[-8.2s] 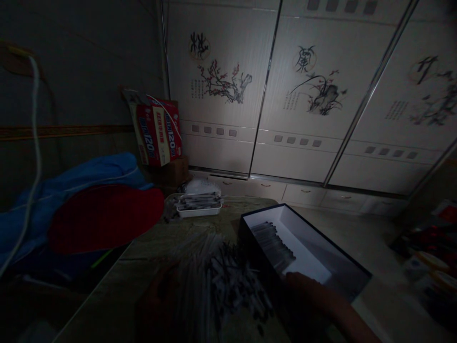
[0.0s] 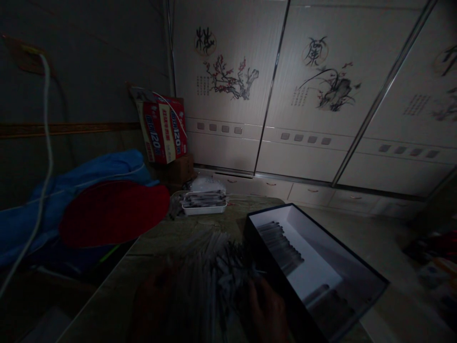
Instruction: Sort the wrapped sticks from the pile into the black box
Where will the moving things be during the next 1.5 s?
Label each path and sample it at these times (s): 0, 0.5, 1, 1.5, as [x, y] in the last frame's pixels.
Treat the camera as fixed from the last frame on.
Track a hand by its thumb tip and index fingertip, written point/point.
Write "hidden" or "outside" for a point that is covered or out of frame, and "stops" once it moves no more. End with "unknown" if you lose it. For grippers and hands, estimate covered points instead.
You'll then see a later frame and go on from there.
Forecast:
wrapped dark stick: [248, 277] [254, 273] [293, 265] hidden
left hand: [181, 267]/[179, 272] [186, 271]/[185, 281] [183, 271]/[186, 275] [183, 271]/[186, 277]
right hand: [252, 284]/[247, 292] [259, 280]/[252, 275] [295, 273]/[289, 270] unknown

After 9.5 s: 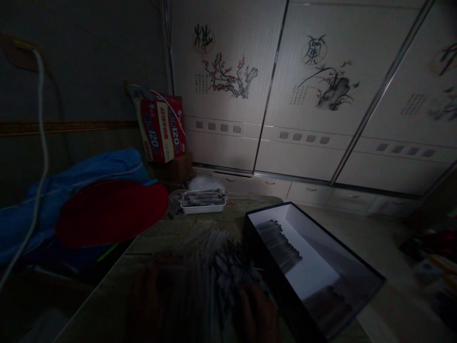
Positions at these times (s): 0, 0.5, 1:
wrapped dark stick: hidden [255, 272] [268, 273]
right hand: [244, 293]/[237, 295] [259, 281]/[258, 274] [273, 277]/[268, 274]

